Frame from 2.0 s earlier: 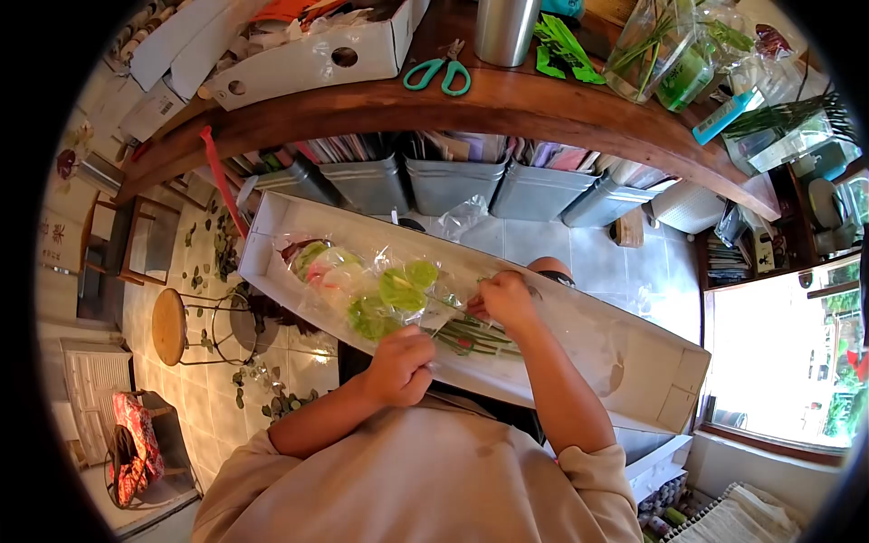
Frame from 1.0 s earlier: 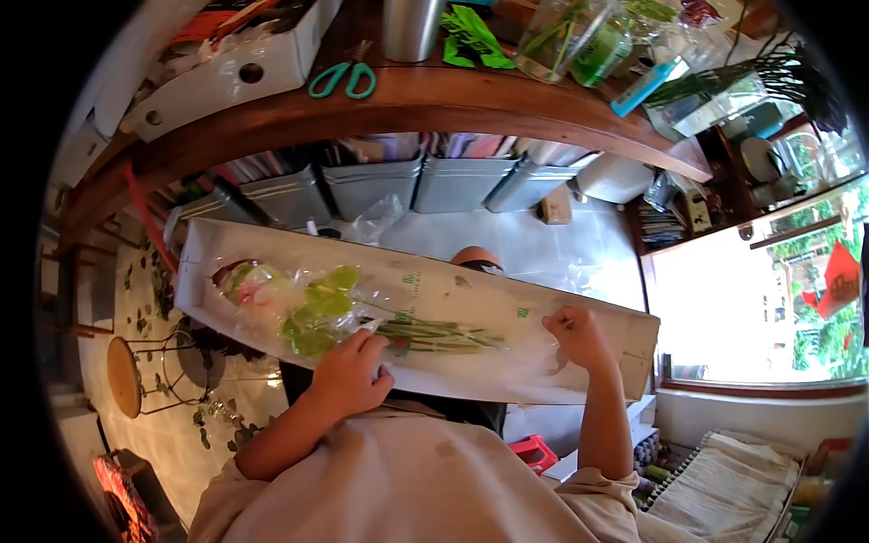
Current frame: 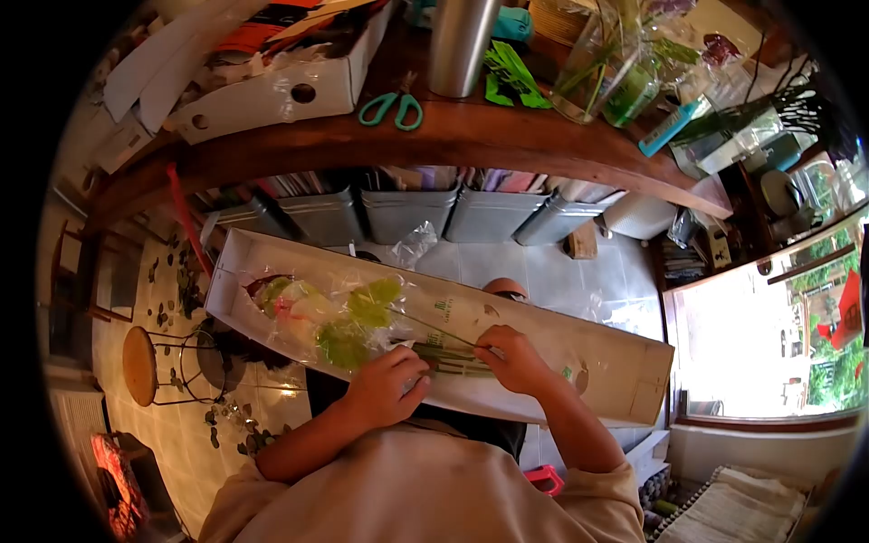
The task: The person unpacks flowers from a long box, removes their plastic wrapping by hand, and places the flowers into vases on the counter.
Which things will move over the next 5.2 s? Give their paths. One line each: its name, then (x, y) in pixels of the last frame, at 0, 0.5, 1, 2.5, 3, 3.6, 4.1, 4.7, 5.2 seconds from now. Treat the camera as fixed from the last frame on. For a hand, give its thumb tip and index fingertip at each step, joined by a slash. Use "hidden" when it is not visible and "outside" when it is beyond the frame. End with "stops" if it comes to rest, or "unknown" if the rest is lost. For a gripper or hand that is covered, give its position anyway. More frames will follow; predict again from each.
green anthurium in clear sleeve: (375, 301) (410, 299) (278, 278) outside (647, 17) (633, 9) (640, 18) stops
strip of clear tape: hidden hidden hidden hidden hidden hidden hidden (497, 345) (508, 366)
left hand: (425, 382)/(425, 369) (478, 344)/(475, 353) (406, 302)/(414, 302) (624, 34)/(615, 38) (642, 35)/(631, 25) (622, 43)/(610, 28) (660, 56)/(709, 37) (501, 347)/(499, 333) (500, 372)/(496, 361)
right hand: (477, 354)/(479, 349) (496, 364)/(493, 357) (499, 363)/(500, 353) (502, 376)/(500, 369) (501, 379)/(496, 369) (499, 381)/(494, 371) (495, 376)/(492, 365) (500, 358)/(506, 348) (505, 375)/(510, 360)

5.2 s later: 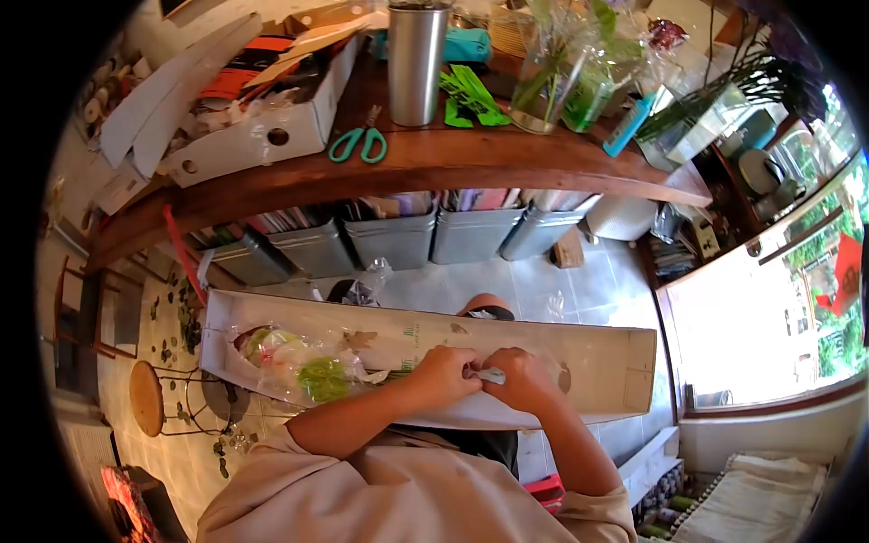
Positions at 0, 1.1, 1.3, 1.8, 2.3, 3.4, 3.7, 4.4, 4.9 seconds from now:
strip of clear tape: (486, 375) (102, 143) hidden hidden hidden hidden hidden hidden hidden
clear plastic wrapping with green label: (545, 384) (545, 384) (545, 384) (545, 384) (547, 380) (524, 379) (540, 379) (552, 383) (557, 380)
left hand: (478, 381)/(474, 371) (106, 160)/(104, 156) unknown
right hand: (484, 384)/(488, 369) (495, 372)/(493, 371) (482, 372)/(489, 369) (492, 369)/(498, 373) (504, 360)/(504, 363) (500, 359)/(509, 364) (569, 369)/(574, 380) (583, 372)/(577, 369) (570, 365)/(567, 359)

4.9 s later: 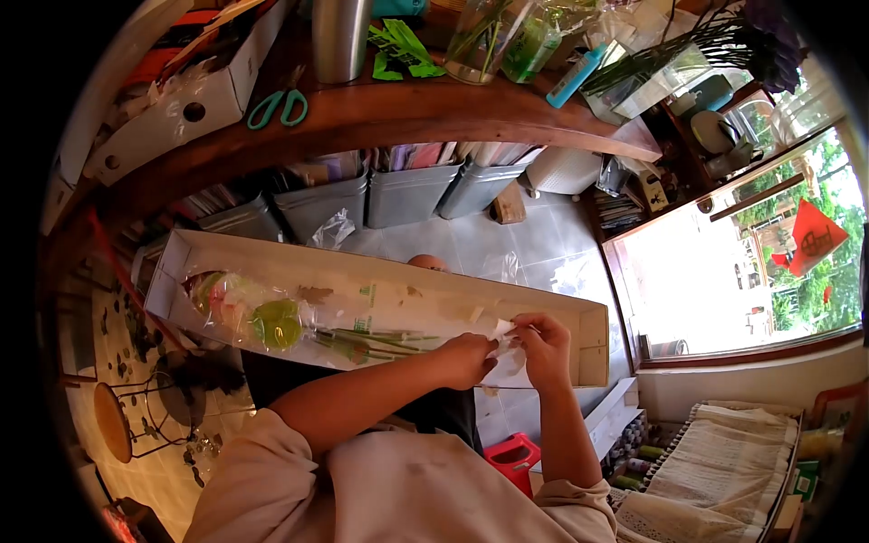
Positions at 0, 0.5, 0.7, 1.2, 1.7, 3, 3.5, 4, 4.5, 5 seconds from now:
long white cardboard flower box: (377, 319) (377, 319) (377, 319) (377, 319) (377, 319) (377, 319) (377, 319) (377, 319) (377, 319) (325, 304)
strip of clear tape: (497, 348) (504, 346) (505, 348) (497, 348) (498, 353) (472, 378) (474, 370) (450, 371) (441, 363) hidden
clear plastic wrapping with green label: (508, 342) (515, 338) (514, 341) (511, 342) (507, 343) (502, 348) (502, 347) (490, 359) stops
left hand: (494, 364)/(491, 352) (494, 364)/(486, 361) (494, 365)/(484, 363) (490, 354)/(479, 357) (488, 368)/(479, 369) (466, 379)/(455, 387) (468, 377)/(456, 382) (450, 378)/(440, 387) (437, 374)/(435, 372) (329, 296)/(329, 255)
right hand: (521, 326)/(517, 320) (547, 317)/(541, 315) (546, 323)/(542, 314) (508, 351)/(508, 339) (513, 352)/(512, 348) (483, 381)/(498, 378) (487, 372)/(494, 375) (549, 343)/(553, 347) (553, 337)/(559, 341) (468, 288)/(472, 274)

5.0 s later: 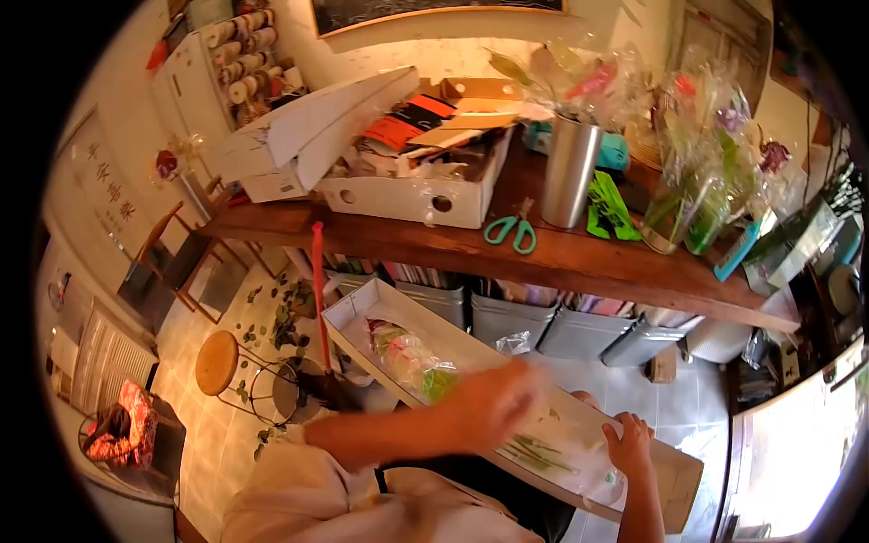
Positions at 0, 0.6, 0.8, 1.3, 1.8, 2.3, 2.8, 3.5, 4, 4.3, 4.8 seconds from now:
long white cardboard flower box: (496, 400) (466, 434) (492, 448) stops
round green anthurium in clear sleeve: (437, 384) (437, 384) (437, 384) (437, 384) (437, 384) (437, 384) (429, 410) (419, 407) stops
left hand: (536, 397)/(544, 371) (269, 89)/(260, 89) (381, 243)/(384, 223) (505, 490)/(514, 481) (497, 518)/(502, 511) (460, 489)/(465, 478) (419, 430)/(431, 411) (445, 463)/(428, 453) (417, 461)/(428, 461) (419, 464)/(424, 461) (409, 466)/(415, 462)
right hand: (611, 428)/(618, 418) (602, 443)/(607, 439) (603, 436)/(607, 438) (634, 421)/(636, 418) (532, 473)/(533, 464) (509, 475)/(509, 470) (463, 452)/(462, 436) (452, 434)/(458, 438) (452, 433)/(459, 438) (451, 435)/(459, 438) (443, 439)/(455, 442)

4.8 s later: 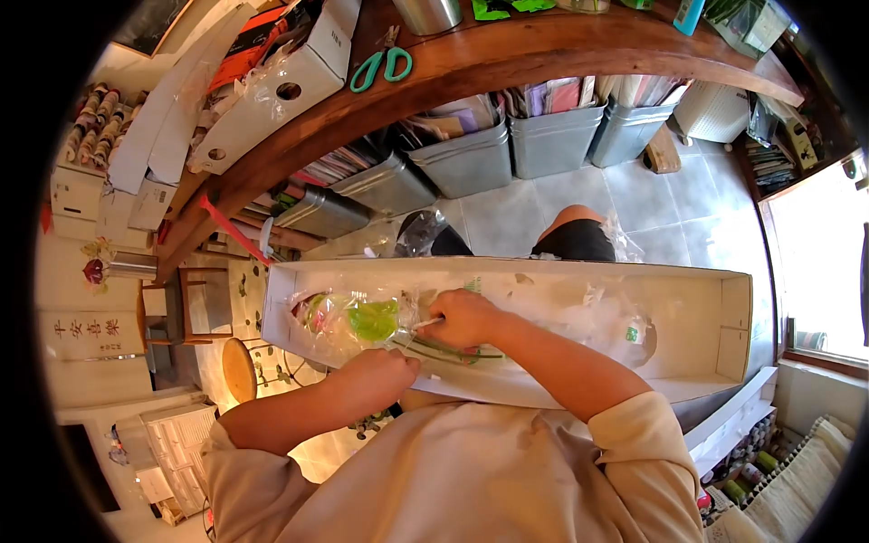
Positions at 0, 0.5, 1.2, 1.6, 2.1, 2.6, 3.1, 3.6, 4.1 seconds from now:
round green anthurium in clear sleeve: (373, 319) (379, 290) (383, 281) (396, 263) (400, 264) (395, 269) (395, 271) (394, 278) (393, 281)
white anthurium in clear sleeve: hidden hidden hidden (358, 275) (361, 270) (356, 280) (357, 284) (354, 297) (355, 298)
left hand: (396, 383)/(401, 375) (416, 338)/(411, 322) (406, 329)/(391, 315) (421, 324)/(417, 317) (405, 298)/(406, 305) (403, 301)/(407, 312) (402, 304)/(408, 314) (396, 312)/(402, 312) (390, 319)/(397, 316)
right hand: (421, 334)/(442, 328) (443, 324)/(439, 298) (422, 332)/(424, 325) (419, 299)/(423, 309) (426, 308)/(429, 318) (419, 313)/(434, 313) (420, 321)/(431, 325) (431, 344)/(418, 325) (432, 307)/(412, 295)

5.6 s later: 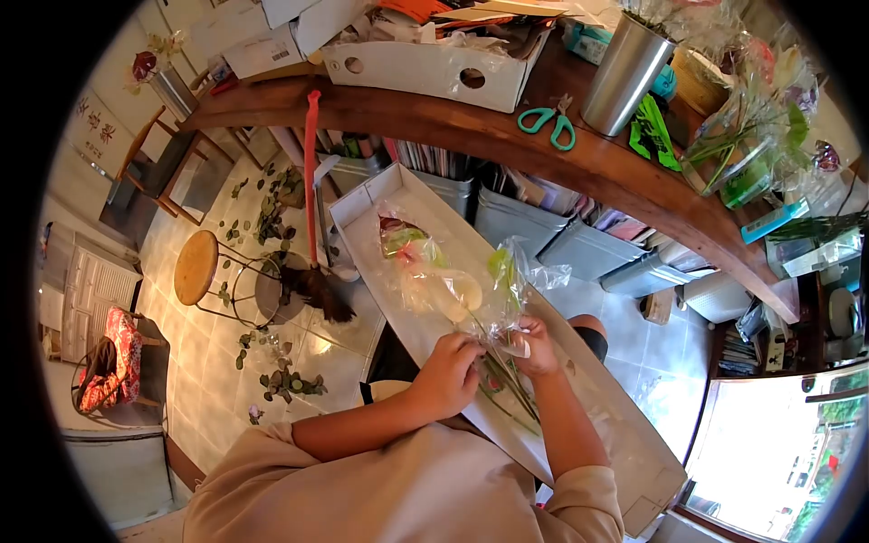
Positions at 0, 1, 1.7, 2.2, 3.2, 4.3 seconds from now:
round green anthurium in clear sleeve: (504, 267) (531, 270) (542, 270) (534, 272) (513, 263) (539, 266)
white anthurium in clear sleeve: (458, 292) (509, 304) (561, 316) (537, 330) (570, 269) (585, 290)
cream anthurium with pink spadix in clear sleeve: (421, 289) (450, 302) (489, 319) (469, 305) (450, 272) (522, 307)
left hand: (470, 373)/(483, 345) (482, 373)/(476, 360) (513, 403)/(517, 369) (480, 352)/(487, 336) (477, 320)/(482, 326) (521, 344)/(525, 344)
right hand: (506, 335)/(498, 323) (543, 335)/(532, 313) (555, 341)/(532, 319) (551, 346)/(540, 332) (569, 350)/(562, 338) (548, 362)/(548, 359)

